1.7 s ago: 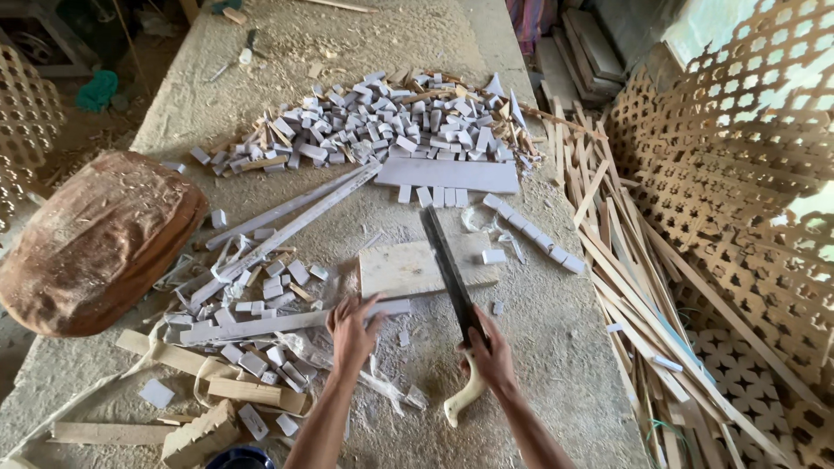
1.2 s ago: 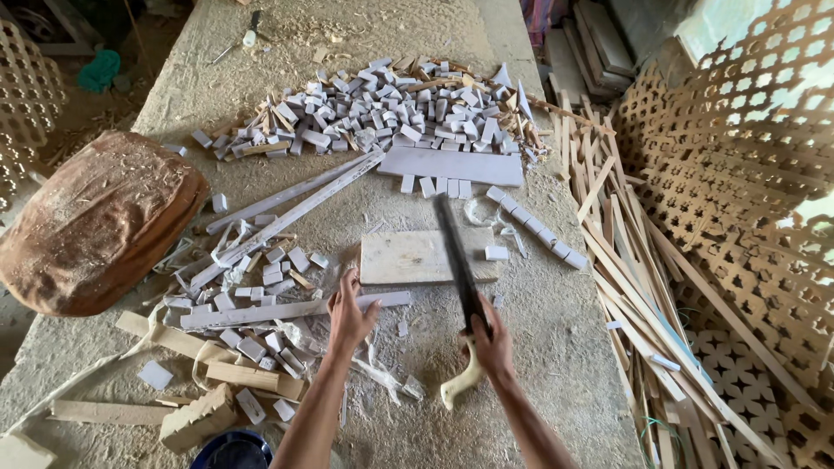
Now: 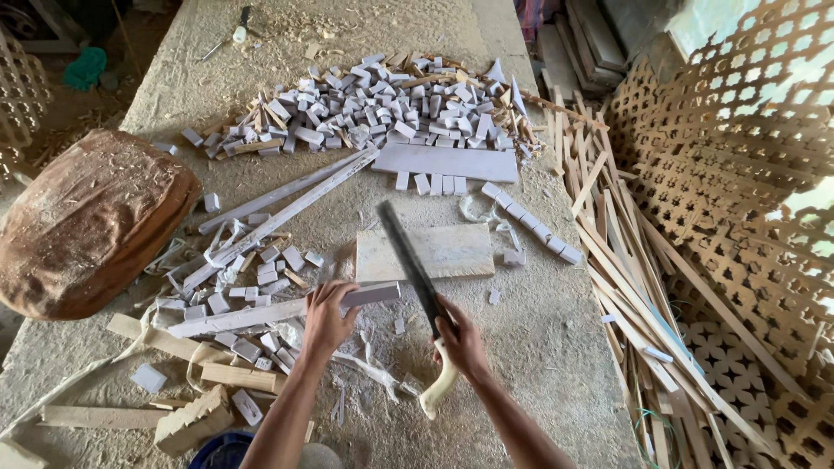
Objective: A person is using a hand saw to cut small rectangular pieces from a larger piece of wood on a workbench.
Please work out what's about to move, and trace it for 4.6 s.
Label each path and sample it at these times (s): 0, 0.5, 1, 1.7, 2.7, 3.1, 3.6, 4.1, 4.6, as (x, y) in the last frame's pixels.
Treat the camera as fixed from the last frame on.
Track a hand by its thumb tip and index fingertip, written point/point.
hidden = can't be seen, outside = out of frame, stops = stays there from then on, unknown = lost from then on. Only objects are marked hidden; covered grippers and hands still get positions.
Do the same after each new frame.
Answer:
hand saw with cream handle: (430, 304) (444, 301) (472, 281) (460, 276) (435, 278) (429, 280) (439, 300) (437, 311) (433, 307)
long pale lavender wood strip: (287, 310) (298, 307) (307, 307) (317, 306) (324, 307) (320, 308) stops
left hand: (357, 308)/(357, 289) (369, 301)/(369, 282) (377, 303)/(376, 284) (385, 304)/(386, 286) (394, 307)/(395, 288) (392, 311)/(385, 281) (388, 314)/(382, 296) (390, 319)/(384, 300) (388, 319)/(386, 294)
right hand: (438, 321)/(438, 297) (455, 325)/(457, 299) (474, 304)/(479, 281) (462, 298)/(468, 275) (445, 299)/(445, 276) (440, 300)/(439, 276) (451, 322)/(450, 297) (449, 334)/(445, 308) (443, 328)/(443, 302)

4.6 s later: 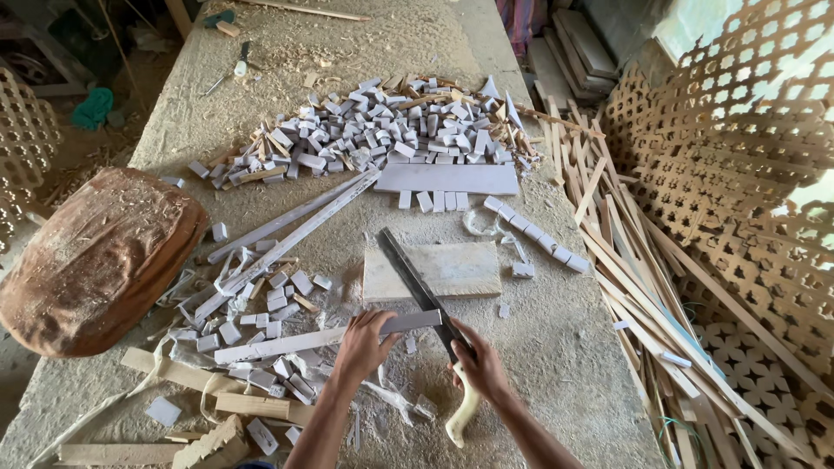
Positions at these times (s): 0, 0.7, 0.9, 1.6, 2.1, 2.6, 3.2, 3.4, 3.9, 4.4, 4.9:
hand saw with cream handle: (443, 326) (453, 329) (467, 325) (458, 335) (457, 332) (461, 307) (443, 305) (434, 304) (426, 305) (432, 301) (433, 300)
right hand: (455, 346)/(453, 320) (469, 354)/(465, 328) (477, 350)/(479, 322) (473, 362)/(469, 336) (472, 357)/(469, 331) (469, 332)/(471, 306) (451, 323)/(452, 300) (443, 325)/(442, 301) (438, 322)/(435, 301) (442, 318)/(440, 297) (440, 318)/(440, 295)

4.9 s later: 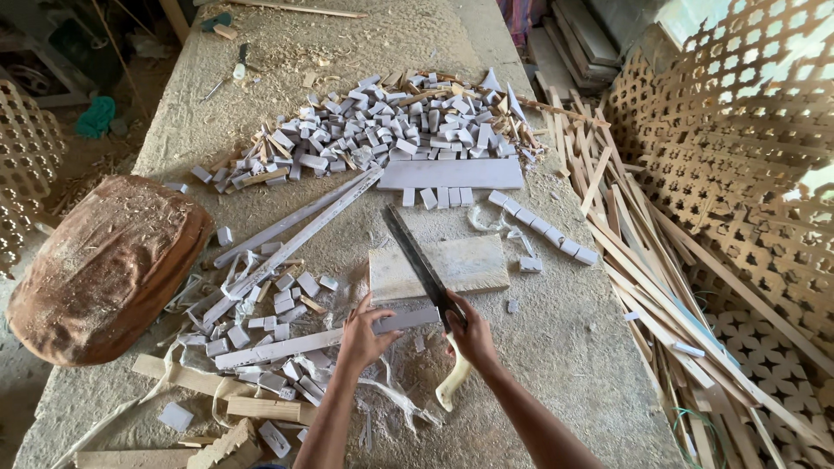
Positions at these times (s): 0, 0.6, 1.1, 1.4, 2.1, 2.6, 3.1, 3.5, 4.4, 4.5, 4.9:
hand saw with cream handle: (439, 298) (450, 297) (452, 305) (458, 304) (454, 305) (447, 310) (444, 308) (440, 310) (482, 298) (484, 299) (476, 308)
long pale lavender wood strip: (327, 339) (329, 341) (343, 341) (350, 340) (335, 346) (330, 346) (329, 347) (329, 347) (327, 332) (328, 326) (334, 312)
left hand: (400, 334)/(396, 319) (396, 338)/(394, 322) (414, 335)/(413, 322) (422, 341)/(420, 323) (407, 348)/(405, 330) (401, 348)/(401, 328) (404, 348)/(401, 326) (406, 349)/(401, 325) (395, 326)/(395, 309) (394, 309)/(394, 294) (407, 295)/(401, 272)
right hand: (447, 317)/(447, 294) (455, 319)/(465, 284) (451, 345)/(442, 302) (461, 347)/(448, 300) (459, 347)/(451, 298) (453, 349)/(442, 298) (452, 347)/(446, 298) (450, 352)/(436, 300) (477, 326)/(488, 294) (484, 331)/(492, 298) (477, 332)/(479, 307)

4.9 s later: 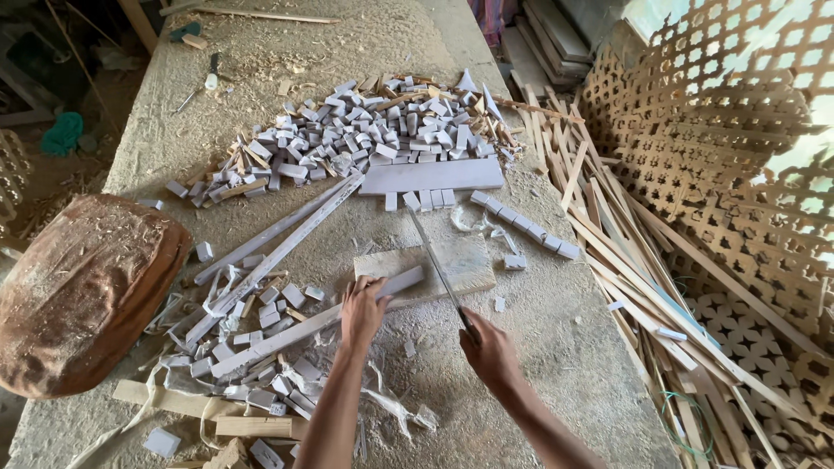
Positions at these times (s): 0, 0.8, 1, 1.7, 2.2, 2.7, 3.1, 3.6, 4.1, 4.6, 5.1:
hand saw with cream handle: (460, 310) (462, 285) (461, 284) (457, 292) (450, 281) (449, 278) (447, 275) (448, 274) (446, 284) (454, 298) (448, 291)
long pale lavender wood strip: (319, 322) (340, 280) (342, 277) (345, 286) (351, 280) stops
left hand: (392, 300)/(385, 277) (422, 267)/(417, 253) (411, 269)/(418, 259) (417, 281)/(417, 267) (423, 259)/(422, 255) (414, 262)/(411, 252) stops
right hand: (462, 334)/(464, 309) (470, 319)/(474, 290) (467, 318)/(470, 290) (462, 324)/(465, 295) (450, 310)/(455, 282) (450, 308)/(455, 278) (450, 304)/(454, 274) (449, 307)/(458, 277) (447, 318)/(449, 285) (456, 339)/(461, 305) (453, 332)/(457, 299)

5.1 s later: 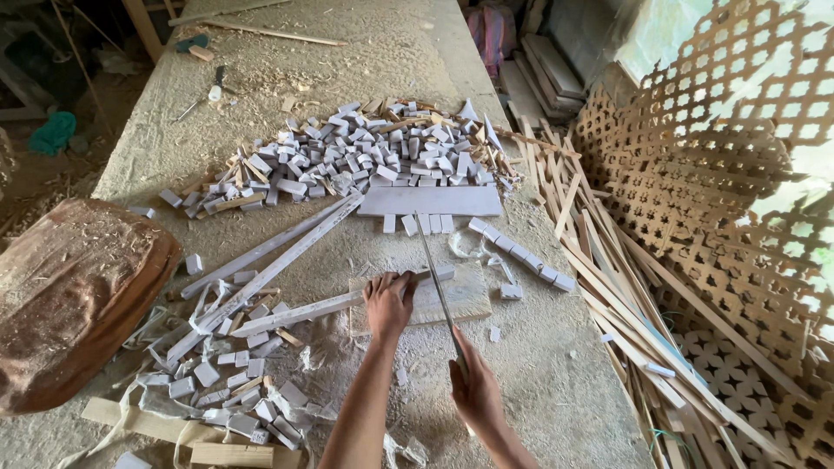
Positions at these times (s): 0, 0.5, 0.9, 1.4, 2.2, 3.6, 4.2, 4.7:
hand saw with cream handle: (450, 322) (444, 300) (444, 300) (456, 328) (446, 304) (452, 318) (441, 291) (445, 302)
right hand: (453, 365)/(458, 331) (444, 336)/(450, 301) (443, 339)/(450, 304) (459, 374)/(463, 338) (445, 339)/(451, 306) (455, 359)/(460, 325) (442, 322)/(444, 290) (445, 340)/(451, 305)

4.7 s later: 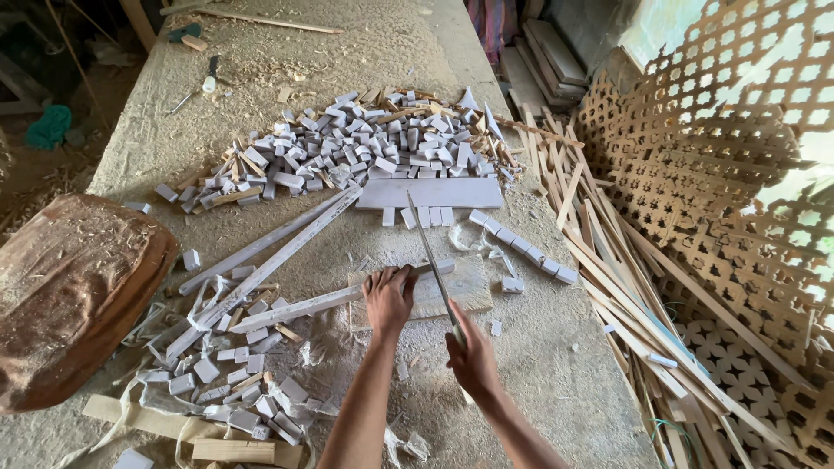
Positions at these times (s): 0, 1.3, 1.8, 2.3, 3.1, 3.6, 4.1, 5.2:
hand saw with cream handle: (446, 297) (441, 286) (444, 291) (456, 320) (443, 290) (441, 286) (452, 311) (440, 282)
right hand: (446, 336)/(452, 300) (445, 319)/(444, 286) (444, 330)/(452, 296) (457, 362)/(464, 328) (444, 329)/(452, 294) (444, 322)/(446, 286) (456, 356)/(462, 322) (439, 319)/(448, 286)

